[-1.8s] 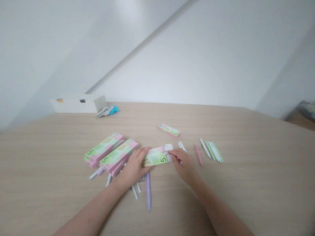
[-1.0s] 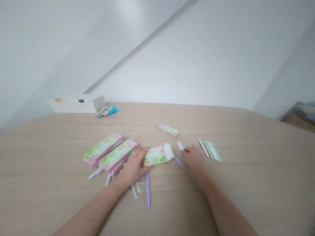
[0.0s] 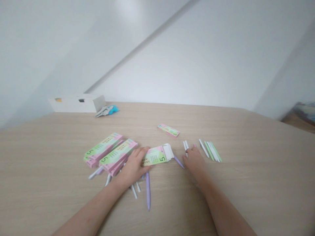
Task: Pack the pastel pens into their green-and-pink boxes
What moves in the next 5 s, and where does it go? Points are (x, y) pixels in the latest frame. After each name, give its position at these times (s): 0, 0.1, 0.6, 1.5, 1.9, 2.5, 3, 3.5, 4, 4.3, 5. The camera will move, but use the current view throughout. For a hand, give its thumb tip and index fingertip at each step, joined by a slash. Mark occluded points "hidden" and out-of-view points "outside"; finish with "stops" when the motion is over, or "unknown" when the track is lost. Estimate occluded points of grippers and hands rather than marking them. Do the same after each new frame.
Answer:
white pen: (186, 148) (186, 148) (187, 149) (178, 145) (179, 142) (187, 150) (183, 150) (179, 149) (173, 150) (170, 151) (168, 151)
white pen: (188, 146) (188, 146) (189, 145) hidden hidden hidden hidden hidden hidden hidden (180, 144)
right hand: (185, 155)/(186, 153) (185, 155)/(187, 152) (191, 155)/(190, 152) (182, 149)/(180, 152) (181, 147)/(178, 147) (179, 150)/(176, 150) (173, 151)/(173, 151) (177, 148)/(178, 149) (182, 145)/(180, 146) (177, 148)/(174, 148) (173, 151)/(171, 149)

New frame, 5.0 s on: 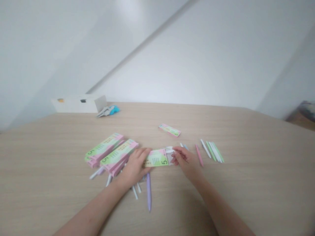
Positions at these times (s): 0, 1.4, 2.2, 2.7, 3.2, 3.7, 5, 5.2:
white pen: (182, 145) (184, 151) (181, 146) (178, 145) (181, 141) (182, 144) (181, 152) (181, 151)
right hand: (174, 152)/(172, 149) (186, 155)/(187, 157) (184, 147)/(182, 151) (184, 149)/(183, 151) (186, 145)/(181, 148) (179, 149)/(179, 151) (177, 150)/(175, 150) (176, 149)/(176, 150)

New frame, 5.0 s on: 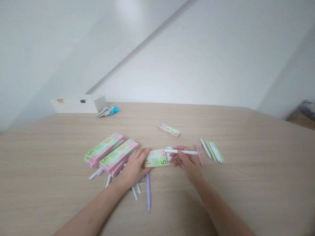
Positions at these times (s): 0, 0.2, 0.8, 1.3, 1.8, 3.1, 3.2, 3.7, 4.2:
white pen: (181, 152) (181, 151) (179, 151) (180, 150) (181, 150) (181, 149) (179, 151) (173, 152) (171, 152)
right hand: (176, 150)/(175, 150) (176, 149)/(176, 150) (177, 149)/(175, 150) (180, 145)/(182, 149) (183, 144)/(185, 148) (185, 146)/(185, 148) (182, 147)/(183, 149) (179, 149)/(178, 148) (176, 150)/(176, 151)

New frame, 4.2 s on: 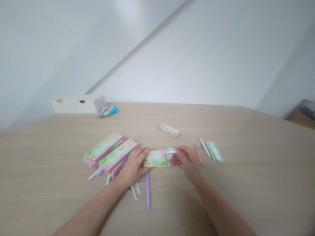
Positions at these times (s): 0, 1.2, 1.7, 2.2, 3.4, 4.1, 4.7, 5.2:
right hand: (176, 150)/(175, 151) (174, 157)/(169, 153) (171, 158)/(169, 156) (173, 158)/(168, 156) (172, 162)/(168, 154) (172, 155)/(164, 152) (169, 158)/(163, 158) (169, 157)/(164, 153)

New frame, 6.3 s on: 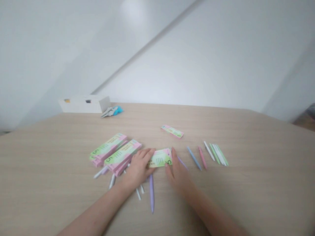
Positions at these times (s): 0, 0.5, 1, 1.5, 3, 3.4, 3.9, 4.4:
green-and-pink pen box: (159, 159) (159, 158) (144, 147) (128, 146) (121, 151) stops
green-and-pink pen box: (172, 131) (172, 131) (172, 131) (172, 131) (160, 142) (152, 154) (152, 151) (153, 151)
left hand: (153, 166)/(156, 151) (152, 165)/(155, 149) (143, 154)/(139, 141) (130, 150)/(124, 144) (156, 161)/(150, 143) (160, 165)/(158, 155) (155, 162)/(153, 149) (156, 162)/(153, 148)
right hand: (167, 165)/(171, 148) (167, 166)/(170, 148) (172, 162)/(169, 155) (177, 146)/(175, 141) (167, 157)/(166, 148) (159, 175)/(158, 157) (186, 155)/(183, 149) (209, 152)/(213, 148)

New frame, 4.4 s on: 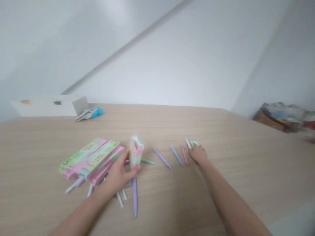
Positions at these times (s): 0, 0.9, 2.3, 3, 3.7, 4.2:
green-and-pink pen box: (136, 154) (132, 150) (125, 146) (125, 147) (124, 147) (127, 147)
purple pen: (135, 197) (135, 197) (135, 193) (140, 169) stops
blue pen: (177, 156) (171, 157) (152, 166) stops
pink pen: (185, 155) (173, 157) (156, 167) stops
bunch of white and green pens: (194, 146) (175, 151) (156, 160) stops
left hand: (139, 165)/(136, 151) (135, 161)/(132, 146) (131, 155)/(125, 143) stops
right hand: (191, 148)/(194, 145) (176, 155)/(176, 150) (137, 189)/(139, 187) (144, 179)/(143, 176) (163, 157)/(160, 157) (159, 162)/(158, 162)

